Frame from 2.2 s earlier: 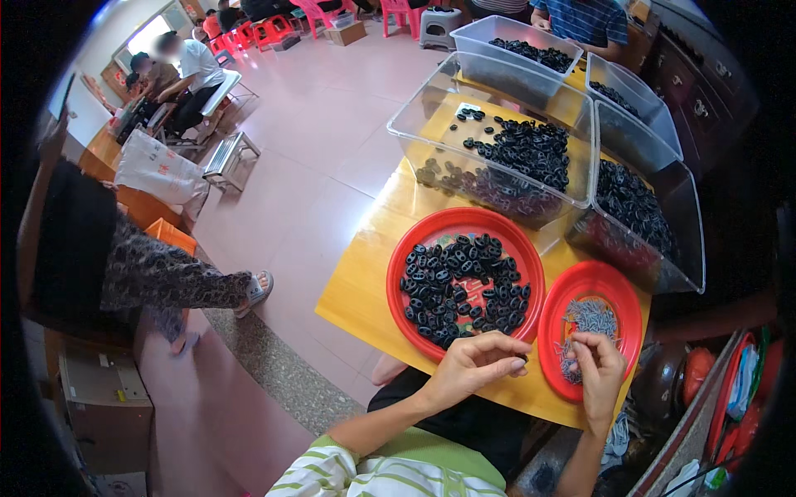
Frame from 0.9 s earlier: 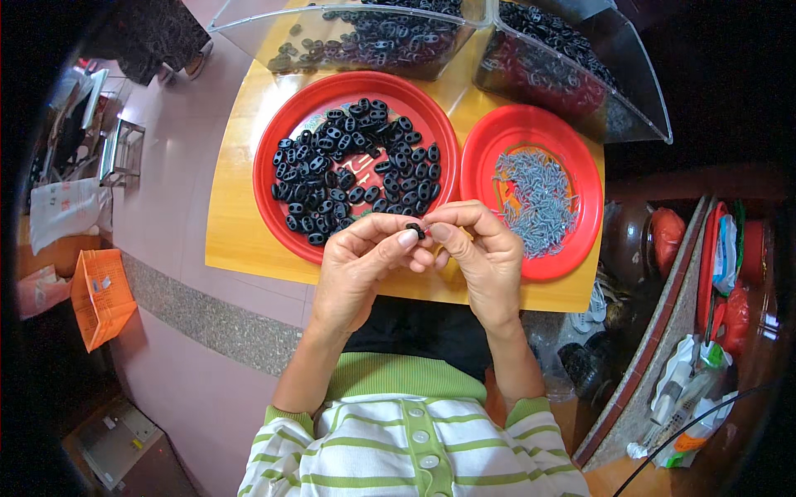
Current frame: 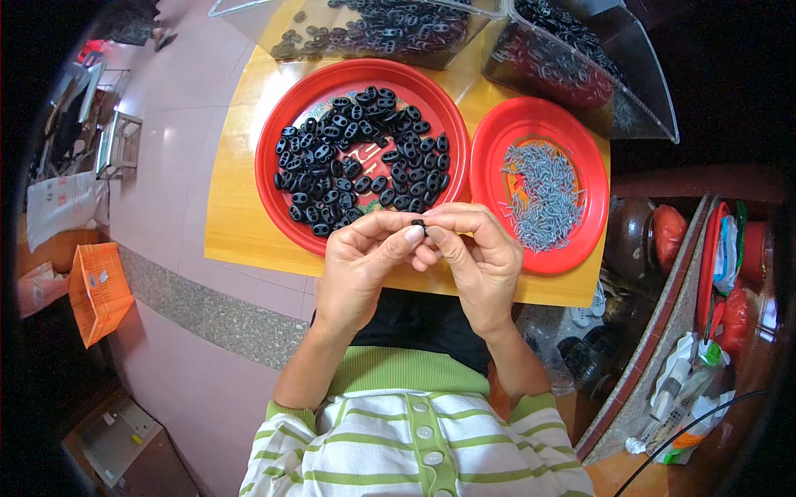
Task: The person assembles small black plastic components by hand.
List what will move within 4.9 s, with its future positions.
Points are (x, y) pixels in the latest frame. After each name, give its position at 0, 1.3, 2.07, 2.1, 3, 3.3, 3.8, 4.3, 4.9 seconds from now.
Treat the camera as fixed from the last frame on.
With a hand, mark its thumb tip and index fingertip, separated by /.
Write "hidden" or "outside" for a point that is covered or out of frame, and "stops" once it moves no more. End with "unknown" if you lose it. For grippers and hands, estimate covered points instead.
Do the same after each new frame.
small black plastic insert: (418, 225) (386, 221) (369, 225) (369, 225) (373, 234) (372, 234) (368, 231) (399, 223) (422, 224)
tiny metal spring: (424, 222) (399, 223) (382, 226) (382, 226) (386, 236) (385, 236) (398, 230) (411, 222) (434, 226)
black oval plastic shell: hidden hidden hidden hidden (365, 188) (365, 188) (377, 188) (433, 214) (449, 222)
left hand: (412, 231)/(422, 221) (379, 229)/(387, 211) (368, 234)/(372, 221) (369, 234)/(373, 221) (374, 242)/(377, 229) (372, 244)/(374, 230) (364, 237)/(367, 227) (399, 228)/(402, 214) (424, 231)/(425, 221)
right hand: (437, 230)/(434, 220) (431, 210)/(425, 194) (364, 180)/(368, 166) (365, 181)/(371, 167) (378, 193)/(379, 172) (373, 196)/(371, 174) (388, 198)/(394, 180) (437, 224)/(439, 204) (461, 234)/(457, 207)

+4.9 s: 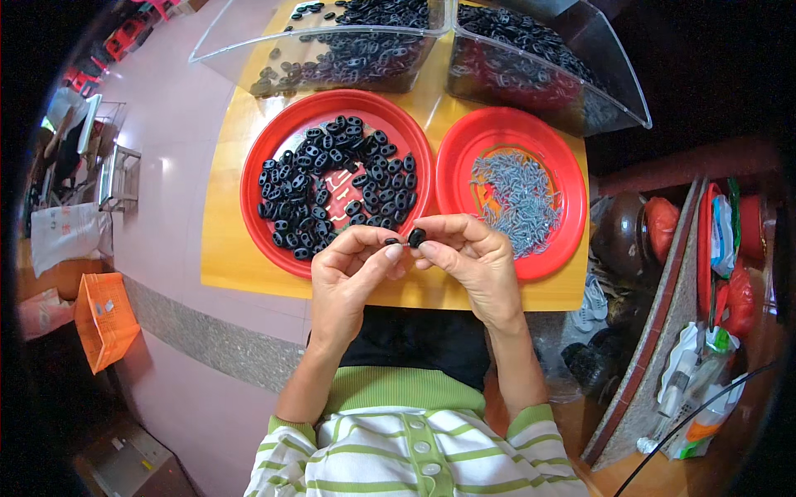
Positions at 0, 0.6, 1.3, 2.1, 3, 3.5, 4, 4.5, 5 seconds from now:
small black plastic insert: (392, 241) (384, 238) (389, 238) (386, 229) (416, 269) (512, 95) hidden hidden hidden
black oval plastic shell: (417, 237) (402, 237) (394, 236) (389, 226) (416, 268) (511, 94) hidden hidden hidden
small black plastic insert: hidden hidden hidden hidden hidden hidden hidden (359, 204) (378, 240)
left hand: (394, 248)/(395, 238) (385, 245)/(386, 236) (382, 248)/(391, 232) (368, 235)/(376, 224) (409, 276)/(407, 257) (329, 198)/(327, 182) (316, 190)/(308, 183) (360, 208)/(352, 203) (373, 244)/(380, 231)
right hand: (428, 247)/(423, 222) (415, 247)/(407, 224) (409, 243)/(400, 231) (397, 248)/(402, 213) (415, 280)/(419, 256) (515, 103)/(517, 82) (513, 162)/(515, 156) (485, 214)/(490, 208) (482, 210)/(485, 203)

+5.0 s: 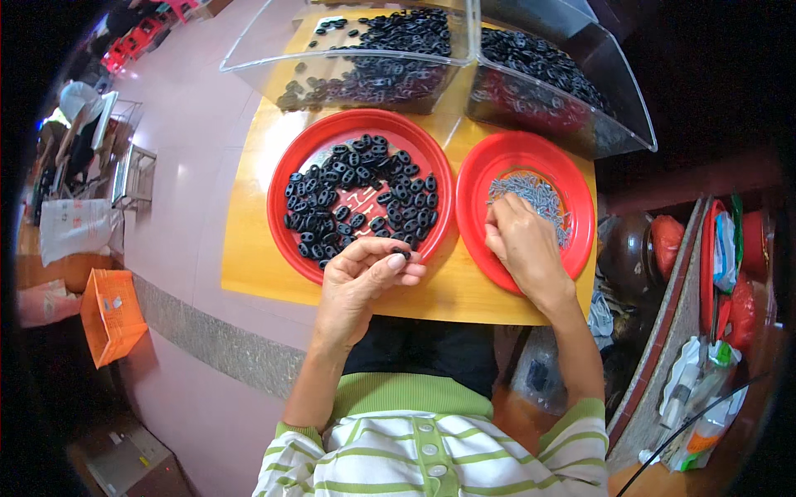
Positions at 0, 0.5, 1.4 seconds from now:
tiny metal spring: hidden (438, 237) (405, 246)
right hand: (496, 228)/(499, 221) (449, 245)/(445, 232) (419, 254)/(415, 246)

